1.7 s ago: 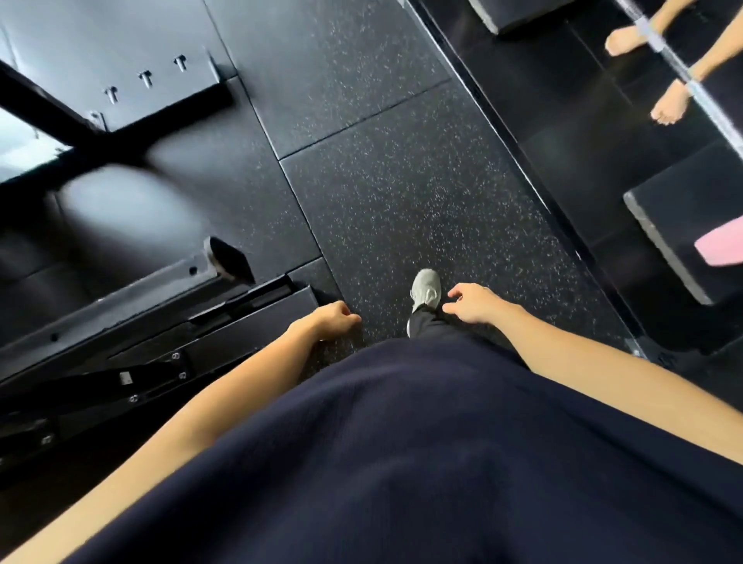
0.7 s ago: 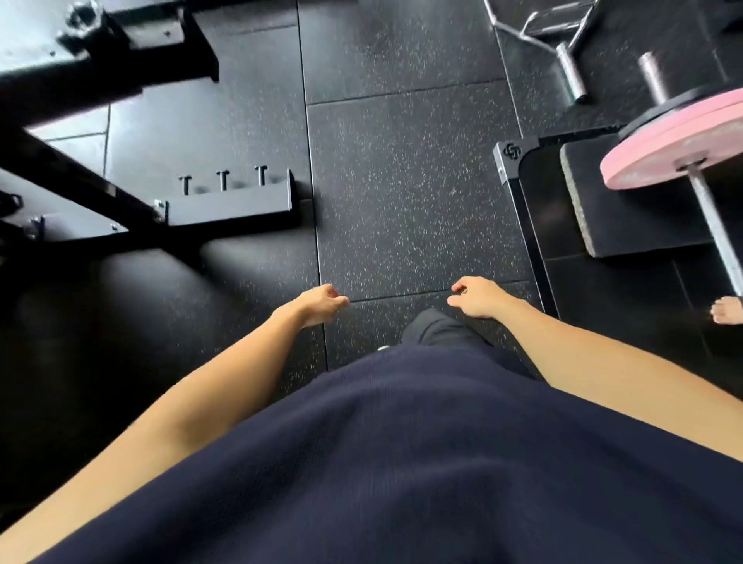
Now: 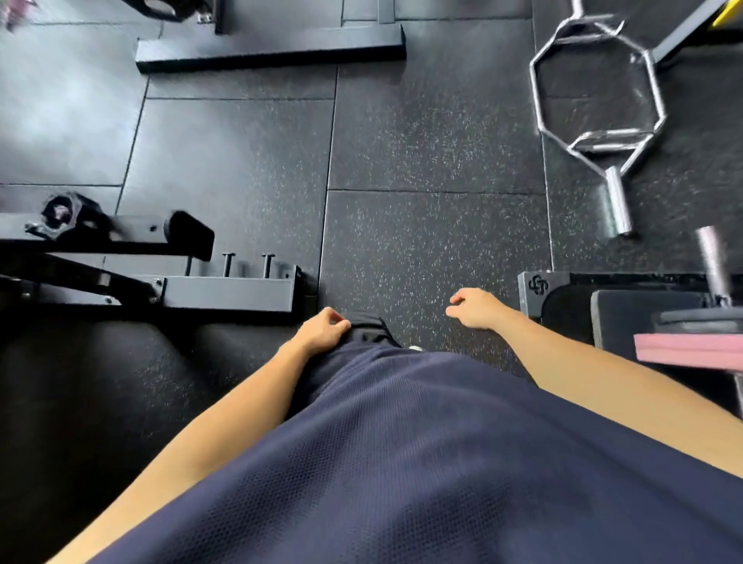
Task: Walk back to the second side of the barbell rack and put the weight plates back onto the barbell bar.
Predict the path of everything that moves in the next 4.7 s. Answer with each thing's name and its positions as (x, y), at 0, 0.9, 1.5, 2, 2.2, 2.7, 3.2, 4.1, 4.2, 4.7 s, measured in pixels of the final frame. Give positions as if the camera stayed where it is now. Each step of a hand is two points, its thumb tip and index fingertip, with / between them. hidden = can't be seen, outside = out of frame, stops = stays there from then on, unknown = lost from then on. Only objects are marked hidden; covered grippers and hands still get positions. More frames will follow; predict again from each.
left hand: (347, 319)/(338, 322) (305, 67)/(299, 78) (236, 1)/(240, 26) outside/(102, 0) outside outside outside outside outside outside
right hand: (446, 306)/(450, 299) (375, 38)/(381, 46) outside outside outside outside outside outside outside outside

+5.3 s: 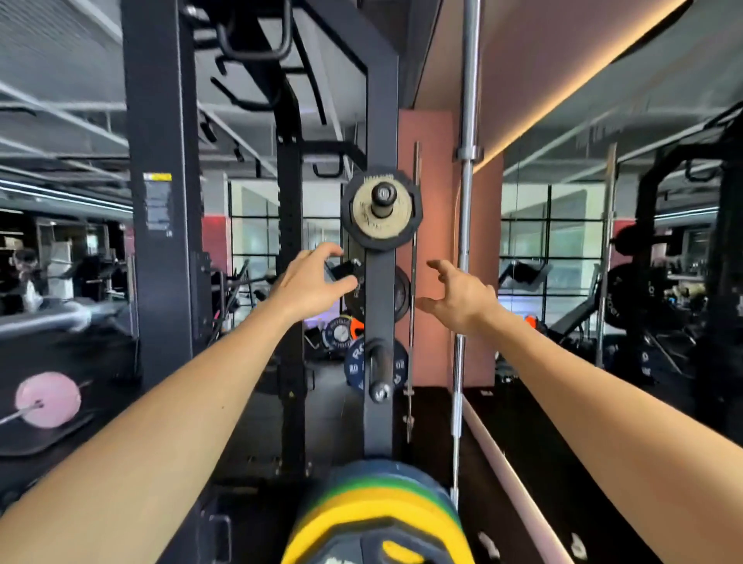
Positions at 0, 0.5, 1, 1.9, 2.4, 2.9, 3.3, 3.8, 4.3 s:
small cream Rogue weight plate: (382, 207) (382, 207) (382, 207) (380, 209) (364, 212) (182, 222) outside outside outside
left hand: (354, 277)/(343, 251) (349, 219)/(336, 201) (350, 212)/(343, 209) (358, 203)/(355, 208) (332, 205)/(328, 211) (140, 214)/(130, 218) outside outside outside
right hand: (416, 297)/(429, 258) (431, 235)/(443, 208) (412, 217)/(423, 206) (403, 212)/(411, 214) (393, 216)/(404, 214) (226, 233)/(239, 235) outside outside outside

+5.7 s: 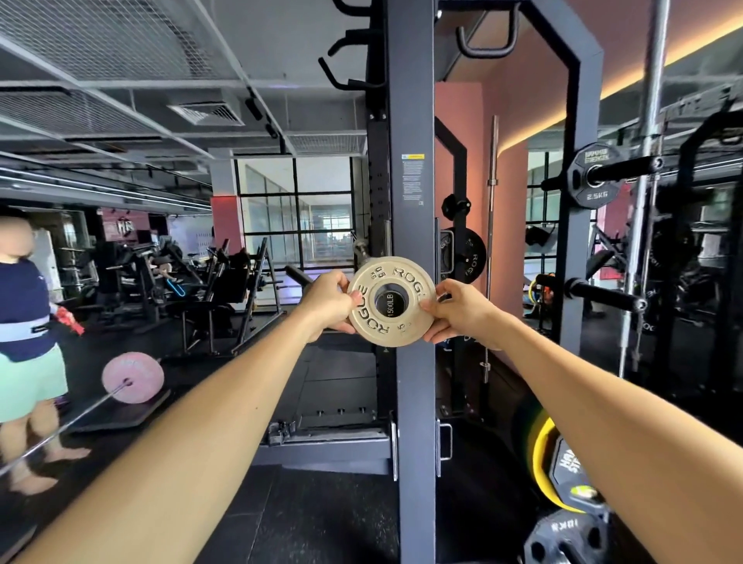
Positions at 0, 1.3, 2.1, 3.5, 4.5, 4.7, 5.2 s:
small cream Rogue weight plate: (391, 302) (380, 282) (375, 273) stops
left hand: (357, 295)/(350, 297) (356, 279)/(358, 273) (356, 270)/(358, 266) (296, 317)/(279, 306) (229, 358)/(220, 347) (244, 376)/(236, 367) (276, 424)/(272, 417)
right hand: (421, 304)/(428, 302) (402, 276)/(405, 288) (392, 268)/(394, 277) (334, 326)/(337, 315) (270, 362)/(282, 346) (278, 381)/(288, 369) (295, 417)/(297, 412)

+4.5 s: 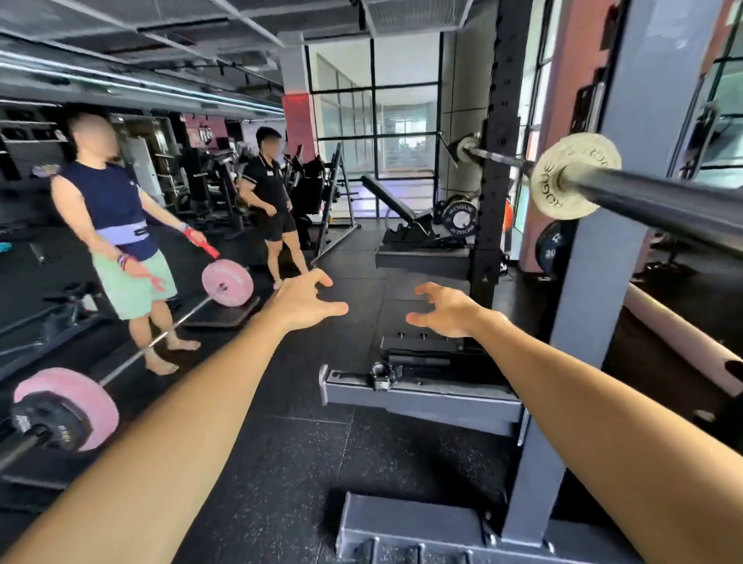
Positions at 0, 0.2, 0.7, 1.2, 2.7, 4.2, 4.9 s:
black barbell collar clamp: (383, 374) (383, 374) (383, 374) (388, 372) (499, 283) outside outside
left hand: (348, 308)/(331, 287) (360, 325)/(346, 311) (386, 372)/(379, 361) (382, 375)/(378, 371) (459, 229)/(476, 252) outside outside
right hand: (406, 317)/(416, 290) (404, 335)/(412, 316) (406, 365)/(406, 358) (404, 373)/(400, 366) (573, 230)/(539, 270) outside outside

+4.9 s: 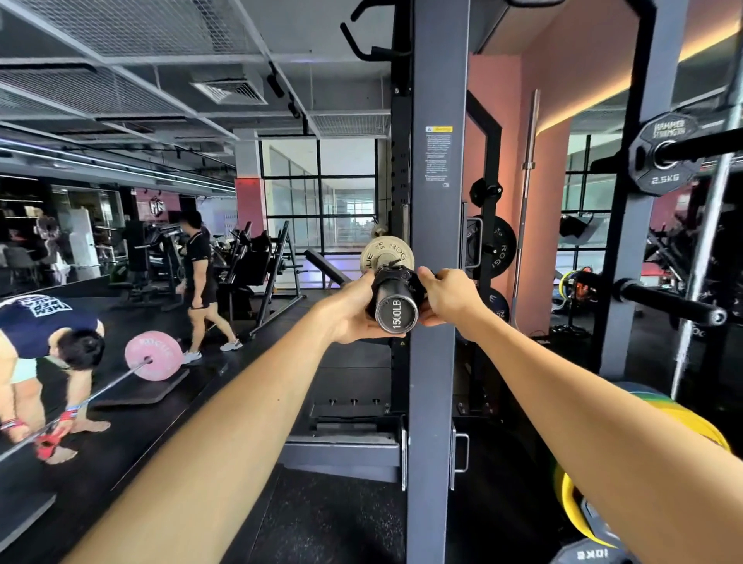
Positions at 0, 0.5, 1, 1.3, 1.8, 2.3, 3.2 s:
black barbell collar clamp: (396, 290) (391, 272) (389, 264) stops
left hand: (391, 270)/(404, 292) (384, 265)/(393, 281) (379, 258)/(388, 277) (377, 254)/(385, 271) (381, 251)/(387, 263) (378, 243)/(389, 255) (386, 241)/(392, 253)
right hand: (416, 267)/(418, 291) (406, 255)/(408, 276) (403, 253)/(407, 270) (401, 252)/(405, 267) (401, 248)/(392, 238) (405, 255)/(376, 240) (398, 259)/(402, 266)

